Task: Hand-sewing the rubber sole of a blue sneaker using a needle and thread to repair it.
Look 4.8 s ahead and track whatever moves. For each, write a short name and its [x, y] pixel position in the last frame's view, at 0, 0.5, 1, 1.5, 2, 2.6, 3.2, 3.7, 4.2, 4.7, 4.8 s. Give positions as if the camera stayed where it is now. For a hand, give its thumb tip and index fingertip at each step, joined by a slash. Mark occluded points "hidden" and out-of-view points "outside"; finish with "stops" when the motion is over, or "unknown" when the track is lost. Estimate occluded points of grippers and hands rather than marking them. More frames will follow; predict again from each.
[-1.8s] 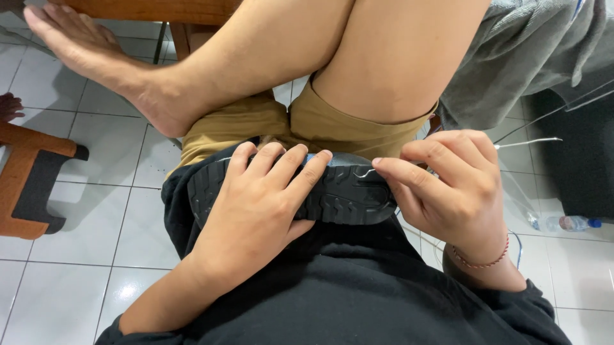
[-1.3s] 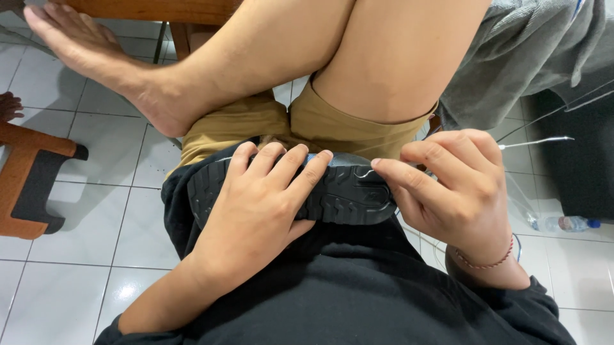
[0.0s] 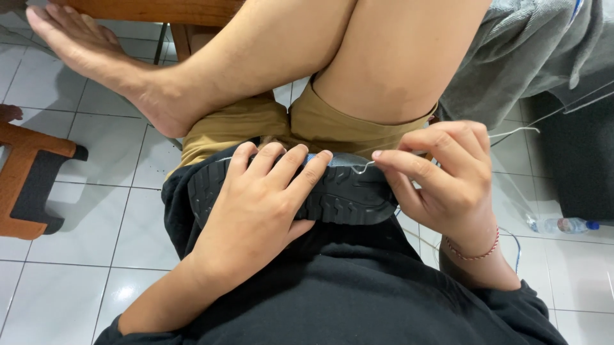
thin metal hooked needle tool: [443, 149] [448, 150] [416, 163] [419, 164] [420, 163] [416, 169] [411, 164] [410, 163] [430, 156] stops
left hand: [309, 222]/[325, 153] [308, 223]/[324, 153] [309, 223]/[323, 155] [310, 221]/[323, 154] [309, 220]/[323, 152] [311, 220]/[325, 154] [312, 222]/[323, 154] [282, 229]/[275, 137] [318, 229]/[308, 141] stops
right hand: [383, 153]/[377, 157] [384, 146]/[378, 151] [362, 164]/[361, 165] [365, 167]/[357, 170] [366, 165]/[356, 172] [361, 170]/[349, 181] [354, 170]/[345, 179] [366, 165]/[360, 174] [381, 154]/[380, 164] [376, 149]/[378, 159] [378, 145]/[379, 158]

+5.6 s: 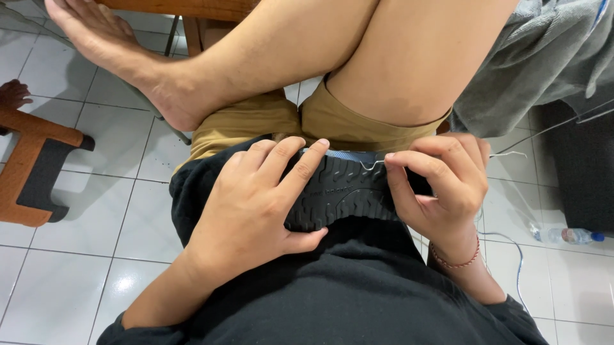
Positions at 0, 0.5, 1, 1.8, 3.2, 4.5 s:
blue sneaker with black rubber sole: [328, 189] [337, 177] [322, 193] [323, 189] [330, 202] [330, 202]
thin metal hooked needle tool: [442, 158] [424, 177] [421, 174] [422, 166] [415, 157] [413, 157]
left hand: [325, 229]/[322, 141] [339, 205]/[342, 182] [303, 183]/[302, 184] [296, 252]/[305, 137] [275, 193]/[313, 167] [275, 191]/[311, 167]
right hand: [394, 149]/[393, 161] [380, 186]/[372, 193] [379, 175]/[378, 181] [384, 163]/[382, 158] [354, 155]/[362, 159] [350, 160]/[359, 158]

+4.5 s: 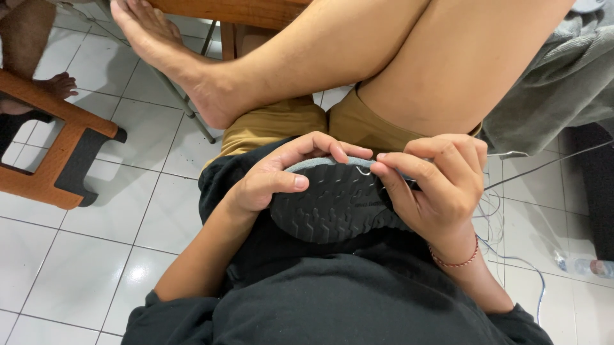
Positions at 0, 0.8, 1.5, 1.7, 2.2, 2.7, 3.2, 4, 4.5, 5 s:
blue sneaker with black rubber sole: [358, 198] [357, 199] [357, 199] [357, 199] [356, 199] [357, 200] [354, 197] [363, 195] [321, 203] [314, 175]
thin metal hooked needle tool: [441, 162] [437, 164] [437, 164] [437, 163] [437, 163] [434, 162] [434, 151] [447, 144] [441, 150] [389, 211]
left hand: [308, 182]/[341, 164] [308, 184]/[342, 165] [307, 185]/[341, 165] [308, 183]/[341, 164] [307, 184]/[341, 165] [309, 184]/[342, 165] [300, 154]/[342, 165] [336, 255]/[361, 142] [329, 256]/[331, 146] [351, 219]/[325, 122]
right hand: [379, 161]/[387, 160] [377, 164]/[385, 164] [376, 163]/[384, 163] [377, 162]/[385, 162] [377, 162]/[385, 164] [374, 165]/[384, 163] [401, 144]/[392, 142] [426, 131]/[419, 131] [423, 137]/[416, 139] [376, 206]/[343, 223]

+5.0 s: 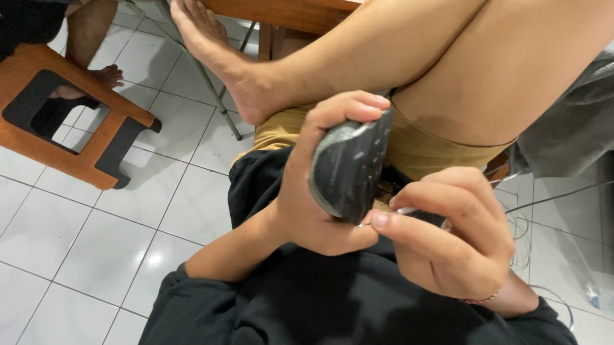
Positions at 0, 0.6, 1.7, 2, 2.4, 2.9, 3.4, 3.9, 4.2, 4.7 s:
blue sneaker with black rubber sole: [353, 168] [366, 179] [366, 184] [365, 184] [368, 186] [368, 182] [369, 185] [367, 184] [367, 182] [370, 186]
thin metal hooked needle tool: [422, 208] [431, 198] [432, 203] [432, 203] [434, 202] [438, 200] stops
left hand: [384, 213]/[368, 119] [389, 211]/[386, 132] [389, 214]/[386, 134] [389, 215]/[385, 137] [387, 218]/[388, 140] [390, 213]/[388, 133] [389, 216]/[390, 137] [391, 214]/[388, 135] [390, 213]/[385, 134] [394, 222]/[393, 138]
right hand: [410, 202]/[375, 216] [409, 192]/[393, 204] [407, 197]/[391, 211] [411, 197]/[387, 212] [414, 200]/[387, 213] [412, 195]/[393, 208] [416, 196]/[390, 212] [411, 195]/[389, 212] [413, 196]/[392, 210] [415, 202]/[390, 217]

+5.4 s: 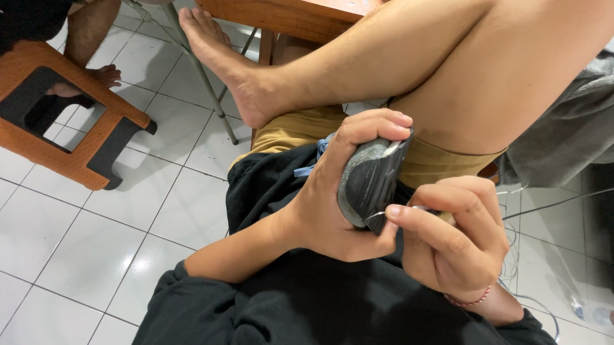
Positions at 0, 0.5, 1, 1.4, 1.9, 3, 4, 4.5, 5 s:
left hand: [394, 213]/[395, 136] [395, 210]/[396, 132] [395, 211]/[395, 134] [403, 223]/[391, 132] [396, 211]/[397, 134] [393, 212]/[395, 132] [394, 214]/[395, 138] [396, 212]/[397, 135] [405, 222]/[395, 133]
right hand: [416, 193]/[394, 209] [421, 195]/[403, 209] [418, 193]/[397, 209] [410, 207]/[383, 223] [413, 193]/[398, 209] [418, 198]/[397, 214] [417, 199]/[394, 213] [423, 196]/[401, 212] [421, 208]/[384, 227]

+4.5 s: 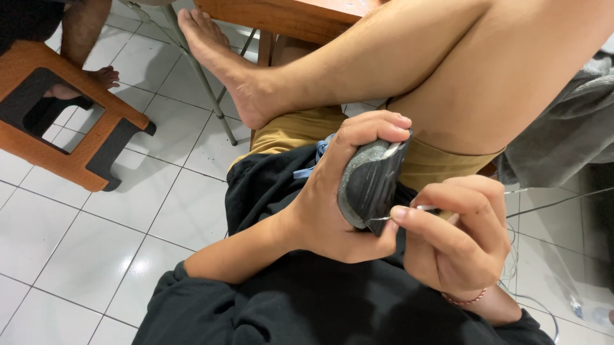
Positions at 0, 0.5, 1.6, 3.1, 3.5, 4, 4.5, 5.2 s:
left hand: [395, 212]/[395, 136] [404, 222]/[394, 133] [394, 215]/[396, 136] [396, 215]/[398, 138] [393, 214]/[397, 137] [401, 220]/[398, 136] [401, 220]/[396, 136] [394, 214]/[398, 137]
right hand: [421, 196]/[400, 212] [419, 208]/[384, 227] [424, 195]/[395, 216] [422, 198]/[402, 214] [420, 200]/[399, 214] [425, 203]/[393, 221] [418, 203]/[391, 222] [419, 200]/[400, 216]

